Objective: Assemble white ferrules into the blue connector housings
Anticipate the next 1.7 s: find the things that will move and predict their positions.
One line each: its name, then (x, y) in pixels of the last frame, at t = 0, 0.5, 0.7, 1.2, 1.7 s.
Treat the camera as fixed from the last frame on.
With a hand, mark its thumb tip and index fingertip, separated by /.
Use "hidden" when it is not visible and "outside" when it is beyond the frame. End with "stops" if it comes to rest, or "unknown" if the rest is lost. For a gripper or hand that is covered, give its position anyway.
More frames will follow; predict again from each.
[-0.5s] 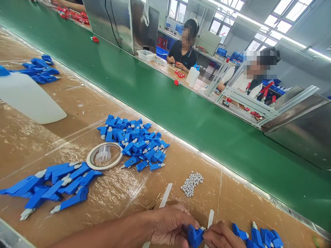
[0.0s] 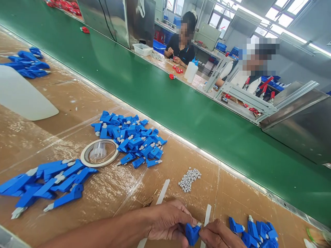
blue connector housing with white tip: (192, 234) (194, 224) (195, 223) (194, 225) (192, 225)
left hand: (198, 224)/(191, 234) (199, 213)/(192, 222) (199, 211)/(192, 221) (201, 212)/(195, 223) (198, 213)/(191, 222)

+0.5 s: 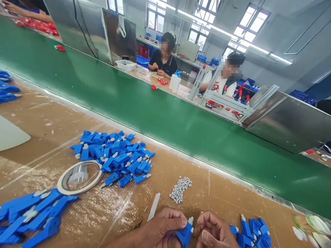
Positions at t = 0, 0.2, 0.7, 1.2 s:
right hand: (204, 237)/(197, 232) (198, 231)/(189, 223) (191, 231)/(184, 224) (189, 231)/(183, 226)

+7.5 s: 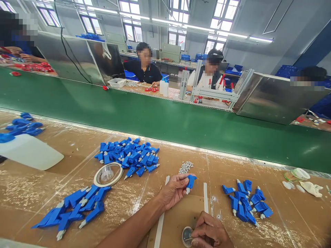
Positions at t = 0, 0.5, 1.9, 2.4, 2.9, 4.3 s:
blue connector housing with white tip: (190, 183) (195, 187) (196, 191) (193, 185) (180, 167) (181, 166)
thin wooden stick: hidden (204, 208) (200, 194) (208, 196) hidden hidden
left hand: (190, 180)/(194, 177) (194, 183)/(198, 186) (197, 186)/(202, 191) (193, 180)/(198, 184) (180, 163)/(182, 166) (180, 163)/(184, 164)
right hand: (192, 238)/(188, 241) (211, 196)/(207, 203) (206, 196)/(201, 196) (216, 193)/(211, 194) unknown

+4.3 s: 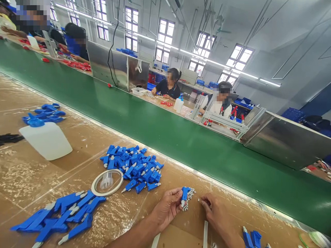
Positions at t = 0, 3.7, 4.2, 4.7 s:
blue connector housing with white tip: (185, 195) (198, 232) (198, 234) (197, 238)
left hand: (185, 191)/(188, 193) (199, 235)/(198, 227) (196, 234)/(198, 228) (199, 237)/(200, 230)

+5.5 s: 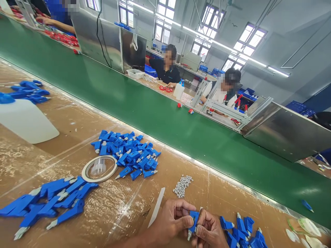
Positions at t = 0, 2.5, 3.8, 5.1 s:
blue connector housing with white tip: (193, 223) (88, 141) stops
blue connector housing with white tip: hidden hidden (193, 217) (185, 195)
left hand: (195, 221)/(195, 215) (166, 155)/(163, 150) (192, 213)/(195, 208) (188, 191)/(187, 191)
right hand: (196, 229)/(197, 230) (256, 219)/(247, 223) (200, 230)/(195, 217) outside

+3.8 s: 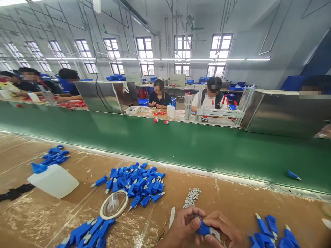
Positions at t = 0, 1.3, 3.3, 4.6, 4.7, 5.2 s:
thin wooden stick: hidden hidden hidden outside outside (209, 229)
blue connector housing with white tip: (204, 229) (191, 207) (249, 235) stops
blue connector housing with white tip: (294, 176) (294, 176) (236, 168) (189, 215) (190, 215) (199, 227)
left hand: (198, 223)/(205, 218) (189, 202)/(192, 203) (193, 213)/(197, 203) (193, 209)/(198, 208) (193, 210)/(198, 209) (201, 222)/(207, 220)
right hand: (208, 239)/(201, 226) outside (233, 173)/(234, 173) outside outside (216, 223)/(212, 224)

